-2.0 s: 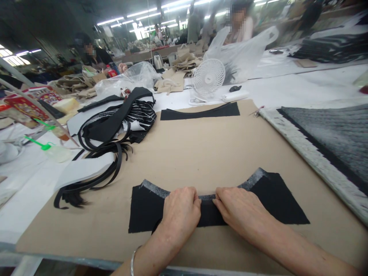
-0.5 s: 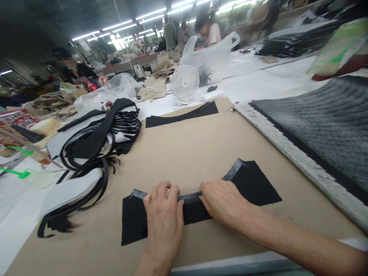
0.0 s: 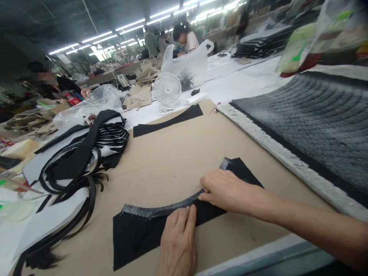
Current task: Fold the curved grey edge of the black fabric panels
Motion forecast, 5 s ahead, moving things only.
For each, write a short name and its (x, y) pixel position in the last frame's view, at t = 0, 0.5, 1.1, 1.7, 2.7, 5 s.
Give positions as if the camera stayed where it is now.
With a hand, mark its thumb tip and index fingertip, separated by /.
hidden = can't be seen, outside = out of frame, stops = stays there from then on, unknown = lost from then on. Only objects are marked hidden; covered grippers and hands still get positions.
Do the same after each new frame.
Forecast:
black fabric panel with curved grey edge: (187, 213) (186, 211) (186, 209) (194, 209) (193, 207) (174, 227)
narrow curved black strip: (184, 209) (182, 207) (184, 206) (189, 206) (189, 205) (173, 215)
left hand: (186, 226)/(194, 205) (185, 225)/(197, 202) (187, 222)/(200, 201) (212, 210)/(219, 187) (214, 202)/(218, 183) (164, 233)/(167, 215)

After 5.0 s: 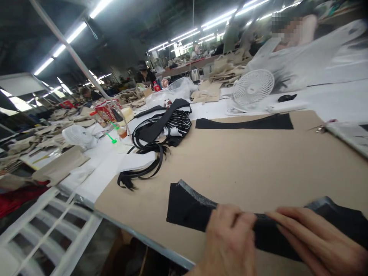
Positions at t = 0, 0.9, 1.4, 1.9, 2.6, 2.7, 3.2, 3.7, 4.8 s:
black fabric panel with curved grey edge: (262, 234) (244, 223) (245, 224) (244, 224) (239, 227) (238, 226) (234, 221) (239, 223) (232, 223)
narrow curved black strip: (262, 222) (243, 212) (243, 213) (243, 213) (238, 215) (237, 214) (235, 211) (238, 212) (233, 215)
left hand: (245, 232)/(252, 218) (189, 196)/(190, 198) (188, 195)/(191, 196) (188, 195)/(188, 194) (178, 188)/(179, 192) (177, 188)/(179, 191) (174, 187)/(178, 190) (175, 188)/(178, 191) (169, 192)/(178, 191)

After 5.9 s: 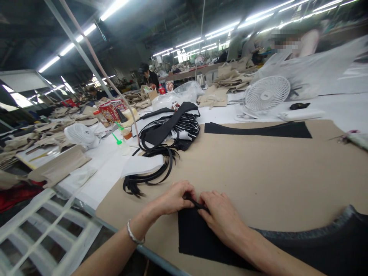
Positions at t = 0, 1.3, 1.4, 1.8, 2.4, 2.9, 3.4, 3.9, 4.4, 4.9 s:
black fabric panel with curved grey edge: (265, 249) (254, 246) (254, 246) (251, 245) (244, 241) (241, 242) (258, 248) (269, 251) stops
left hand: (192, 206)/(195, 201) (184, 211)/(191, 203) (185, 211)/(191, 202) (183, 214)/(190, 204) (178, 213)/(187, 204) (175, 216)/(186, 203) (177, 206)/(189, 206) (200, 215)/(211, 218) (206, 212)/(218, 220) (206, 224)/(217, 219)
right hand: (202, 209)/(199, 207) (206, 214)/(193, 207) (207, 215)/(193, 205) (204, 215)/(190, 202) (201, 218)/(187, 199) (198, 213)/(183, 196) (208, 217)/(201, 203) (222, 222)/(219, 220) (225, 221)/(219, 222) (227, 226)/(223, 224)

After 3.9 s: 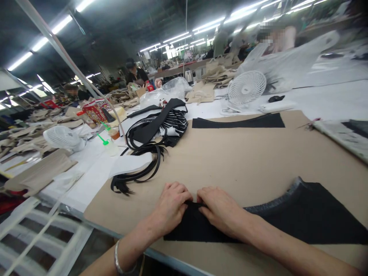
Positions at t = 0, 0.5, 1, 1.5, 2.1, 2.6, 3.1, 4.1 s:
black fabric panel with curved grey edge: (240, 226) (240, 226) (240, 224) (246, 225) (249, 225) (250, 225) (247, 231) (225, 231)
left hand: (183, 204)/(193, 205) (188, 201)/(199, 206) (188, 211)/(198, 205) (196, 207)/(207, 209) (202, 213)/(214, 208) (200, 224)/(213, 209) (194, 223)/(205, 212) (165, 208)/(163, 199)
right hand: (203, 208)/(200, 206) (206, 206)/(200, 208) (207, 211)/(203, 210) (214, 213)/(212, 209) (226, 214)/(222, 220) (229, 218)/(220, 219) (234, 222)/(216, 223) (175, 198)/(172, 202)

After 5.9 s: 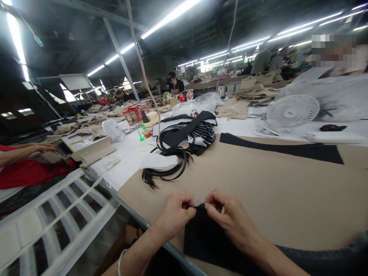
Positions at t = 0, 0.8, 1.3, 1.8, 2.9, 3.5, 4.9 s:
black fabric panel with curved grey edge: (267, 262) (267, 260) (265, 257) (267, 257) (267, 257) (263, 252) (272, 256)
left hand: (192, 211)/(195, 215) (192, 212)/(197, 209) (191, 206)/(195, 210) (193, 198)/(197, 208) (198, 203)/(198, 210) (184, 189)/(187, 194) (216, 234)/(229, 222)
right hand: (209, 205)/(208, 212) (201, 206)/(202, 215) (200, 208)/(201, 216) (201, 207)/(201, 216) (201, 207)/(203, 216) (237, 214)/(228, 209) (253, 242)/(250, 237)

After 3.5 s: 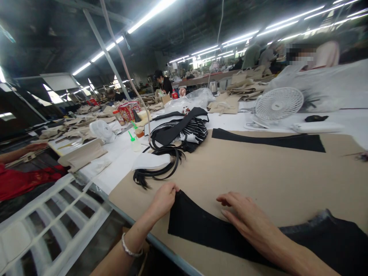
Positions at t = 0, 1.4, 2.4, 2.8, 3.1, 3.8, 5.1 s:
black fabric panel with curved grey edge: (250, 244) (258, 247) (263, 254) (262, 255) (262, 253) (268, 263) (287, 274)
left hand: (174, 188)/(177, 192) (206, 231)/(218, 218) (233, 233)/(245, 237) (238, 235)/(246, 240) (237, 241)/(249, 234) (237, 246)/(253, 239) (255, 257)/(283, 253)
right hand: (225, 209)/(216, 204) (241, 235)/(238, 231) (261, 242)/(255, 239) (263, 242)/(261, 249) (262, 242)/(262, 250) (269, 254)/(265, 257) (306, 274)/outside

